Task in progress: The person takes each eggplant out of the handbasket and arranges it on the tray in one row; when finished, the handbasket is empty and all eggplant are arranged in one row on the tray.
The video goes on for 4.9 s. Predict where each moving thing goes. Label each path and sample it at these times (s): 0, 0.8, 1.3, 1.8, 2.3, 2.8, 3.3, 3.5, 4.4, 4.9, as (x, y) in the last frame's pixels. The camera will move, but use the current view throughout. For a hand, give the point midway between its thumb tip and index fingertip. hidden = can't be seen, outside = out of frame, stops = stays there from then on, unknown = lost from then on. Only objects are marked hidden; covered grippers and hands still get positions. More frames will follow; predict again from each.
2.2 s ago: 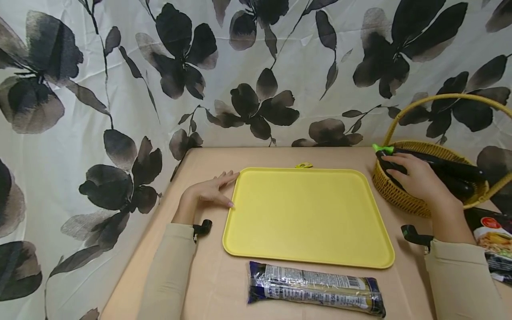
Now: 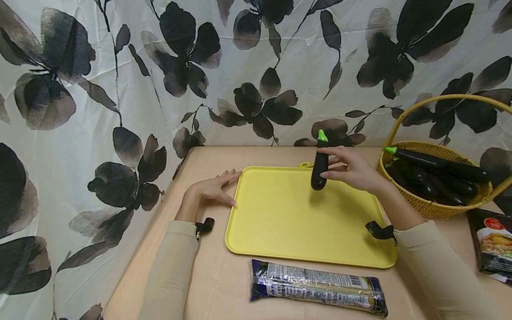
dark purple eggplant with green stem: (320, 164) (283, 176) (267, 192) (258, 197) (255, 199) (250, 200) (248, 201) stops
right hand: (320, 162) (277, 173) (261, 189) (250, 194) (247, 194) (240, 194) (239, 192) (244, 187) (305, 172) (331, 161)

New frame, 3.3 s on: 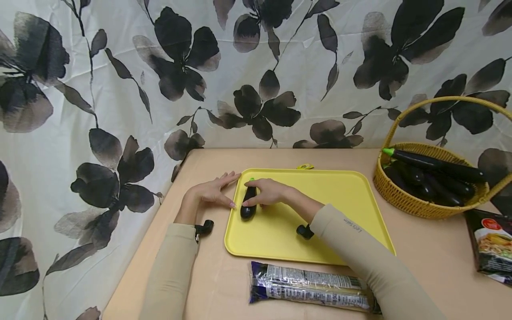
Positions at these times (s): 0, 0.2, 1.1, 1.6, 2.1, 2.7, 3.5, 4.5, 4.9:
right hand: (242, 194) (247, 189) (308, 173) (333, 161) (368, 155) (398, 158) (404, 169) (406, 177) (410, 184)

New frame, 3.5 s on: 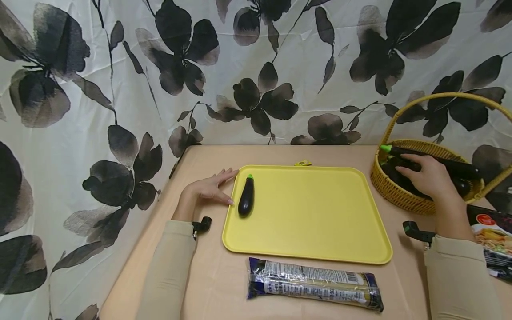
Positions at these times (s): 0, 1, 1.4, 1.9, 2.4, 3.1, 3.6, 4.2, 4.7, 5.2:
dark purple eggplant with green stem: hidden (413, 179) (415, 185) (412, 183) (407, 176) (396, 159) (374, 155) (348, 164) (310, 175) (292, 180)
right hand: (401, 159) (404, 167) (407, 173) (402, 173) (406, 169) (395, 156) (371, 154) (345, 163) (306, 174) (286, 182)

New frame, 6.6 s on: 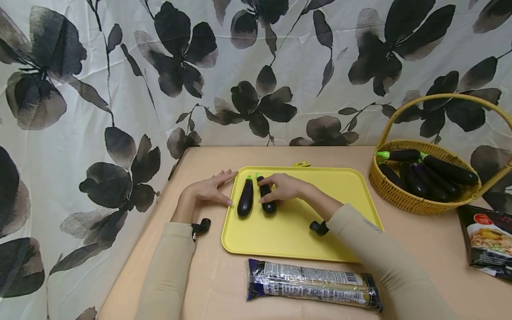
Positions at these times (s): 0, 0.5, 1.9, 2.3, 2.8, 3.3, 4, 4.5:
right hand: (257, 194) (253, 194) (257, 189) (283, 173) (327, 155) (353, 149) (389, 149) (403, 162)

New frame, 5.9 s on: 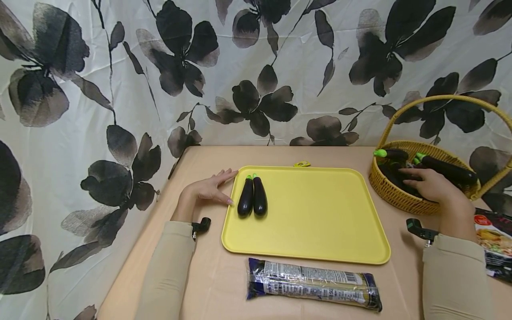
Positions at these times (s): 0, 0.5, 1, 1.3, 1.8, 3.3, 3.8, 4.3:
dark purple eggplant with green stem: (413, 181) (416, 178) (429, 172) (428, 165) (406, 163) (323, 166) (305, 169) (293, 178)
right hand: (404, 175) (412, 169) (431, 161) (430, 157) (403, 161) (321, 163) (302, 169) (287, 177)

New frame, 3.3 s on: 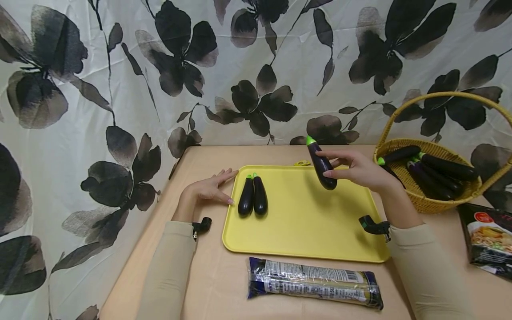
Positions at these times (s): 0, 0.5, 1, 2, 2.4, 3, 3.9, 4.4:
dark purple eggplant with green stem: (322, 165) (304, 169) (292, 178) (283, 189) (279, 191) stops
right hand: (320, 163) (301, 169) (287, 177) (276, 189) (273, 191) (271, 192) (297, 166) (329, 152)

